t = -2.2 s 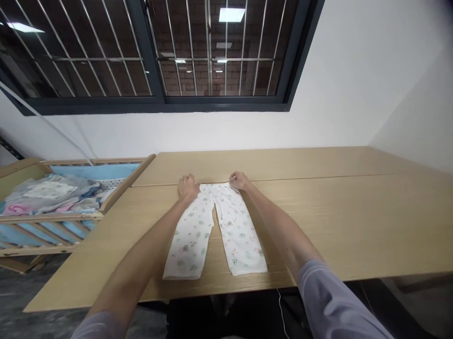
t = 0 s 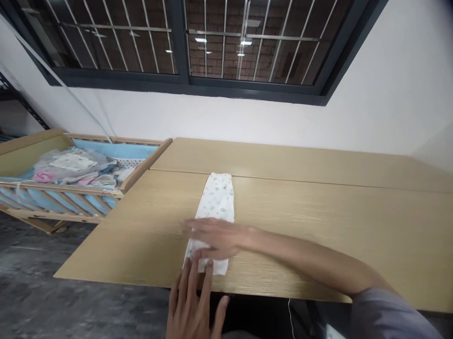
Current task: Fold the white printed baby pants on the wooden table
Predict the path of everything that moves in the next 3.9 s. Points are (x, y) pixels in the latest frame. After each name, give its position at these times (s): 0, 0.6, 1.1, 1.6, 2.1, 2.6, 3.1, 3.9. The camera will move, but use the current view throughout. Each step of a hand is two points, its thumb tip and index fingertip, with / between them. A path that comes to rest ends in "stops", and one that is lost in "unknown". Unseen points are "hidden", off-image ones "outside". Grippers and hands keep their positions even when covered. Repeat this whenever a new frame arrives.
white printed baby pants: (212, 217) (212, 217) (212, 217) (219, 223) (226, 213) (219, 201) stops
left hand: (215, 296)/(211, 266) (213, 295)/(215, 267) (207, 288)/(209, 262) (196, 292)/(208, 280) (205, 238)/(210, 231) (211, 179)/(211, 181) (229, 221)/(217, 212) (230, 240)/(221, 221)
right hand: (195, 255)/(180, 233) (209, 198)/(203, 186) (212, 192)/(206, 181) (230, 305)/(220, 283) (243, 236)/(233, 231) (229, 183)/(223, 181) (215, 188)/(210, 177) (208, 200)/(199, 190)

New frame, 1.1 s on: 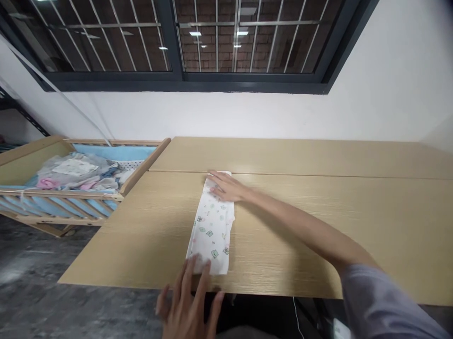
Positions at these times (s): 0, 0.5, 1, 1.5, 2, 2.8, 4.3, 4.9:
white printed baby pants: (213, 221) (217, 223) (223, 215) (219, 200) (220, 203) (220, 203) (225, 199) (225, 195)
left hand: (208, 289)/(210, 263) (197, 293)/(209, 282) (203, 240)/(208, 233) (210, 177)/(210, 179) (229, 220)/(217, 212) (231, 239)/(222, 220) (210, 199)/(210, 204) (211, 186)/(210, 185)
right hand: (211, 191)/(205, 180) (232, 306)/(221, 284) (242, 237)/(232, 232) (229, 181)/(223, 179) (213, 187)/(208, 176) (208, 200)/(199, 189) (237, 198)/(235, 203) (235, 184)/(236, 180)

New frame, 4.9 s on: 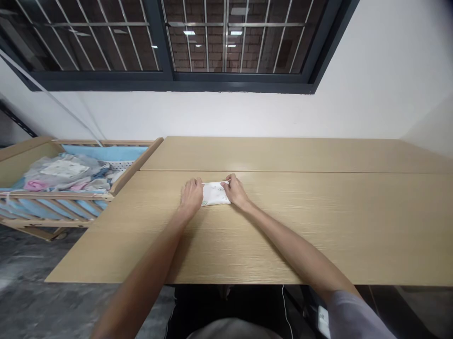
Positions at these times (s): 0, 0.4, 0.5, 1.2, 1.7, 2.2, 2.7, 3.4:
white printed baby pants: (215, 193) (215, 191) (215, 191) (214, 194) (217, 191) (222, 205) stops
left hand: (201, 184)/(200, 183) (220, 194)/(212, 180) (222, 198)/(213, 183) (216, 207)/(211, 189) (209, 195)/(211, 194) (217, 209)/(210, 200) (237, 235)/(224, 217) (232, 234)/(224, 217)
right hand: (225, 182)/(226, 179) (215, 200)/(210, 184) (216, 201)/(211, 185) (220, 203)/(218, 187) (227, 186)/(229, 175) (218, 191)/(224, 179) (214, 210)/(201, 197) (218, 197)/(209, 188)

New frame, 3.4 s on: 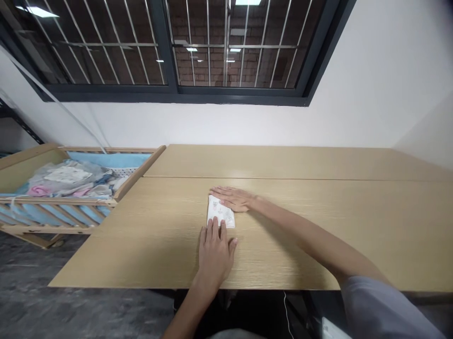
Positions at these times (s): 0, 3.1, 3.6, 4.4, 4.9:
white printed baby pants: (221, 211) hidden (240, 303) (228, 253) (225, 226)
right hand: (220, 202)/(211, 193) (238, 268)/(238, 257) (262, 300)/(257, 296) (287, 212)/(284, 201) (247, 179)/(244, 177)

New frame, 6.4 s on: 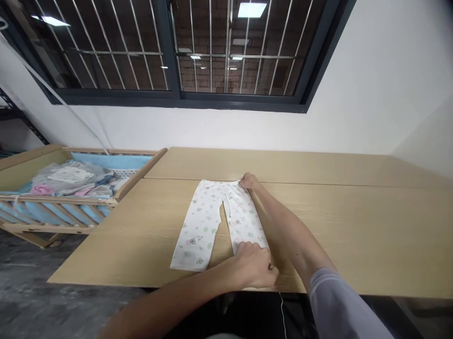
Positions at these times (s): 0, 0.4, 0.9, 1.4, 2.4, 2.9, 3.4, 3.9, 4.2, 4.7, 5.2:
white printed baby pants: (222, 221) (210, 222) (201, 226) (200, 223) (200, 223) (200, 223) (206, 233) (208, 205) stops
left hand: (275, 270)/(265, 274) (222, 252)/(218, 272) (176, 260)/(174, 282) (200, 291)/(195, 258) (201, 296)/(204, 265) (183, 280)/(187, 263) (173, 289)/(193, 278) (198, 184)/(202, 182) (201, 186)/(204, 185) (216, 220)/(208, 208) (216, 240)/(208, 232)
right hand: (242, 185)/(241, 182) (230, 173)/(231, 168) (202, 180)/(203, 173) (177, 209)/(176, 196) (202, 192)/(198, 184) (199, 258)/(199, 253) (221, 285)/(211, 281) (217, 186)/(216, 182) (218, 187)/(217, 187) (202, 197)/(197, 184) (194, 232)/(182, 222)

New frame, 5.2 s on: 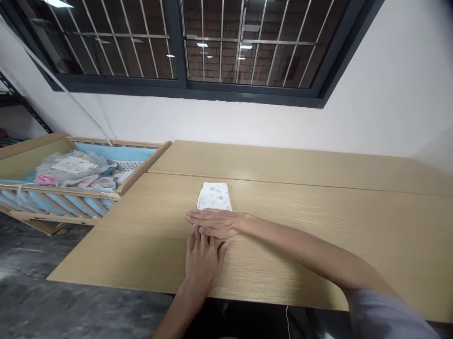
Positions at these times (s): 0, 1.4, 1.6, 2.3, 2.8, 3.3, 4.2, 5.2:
white printed baby pants: (214, 204) (214, 204) (216, 211) (219, 198) (220, 200) (220, 200) (222, 197) (220, 204)
left hand: (222, 243)/(213, 233) (196, 227)/(202, 227) (195, 233)/(201, 236) (204, 190)/(207, 189) (216, 189)/(213, 180) (224, 201)/(216, 187) (214, 203)/(216, 194) (218, 203)/(207, 199)
right hand: (199, 234)/(187, 222) (227, 222)/(225, 221) (230, 228)/(229, 230) (232, 187)/(232, 185) (222, 197)/(221, 183) (221, 211)/(222, 191) (233, 204)/(227, 189) (219, 187)/(220, 180)

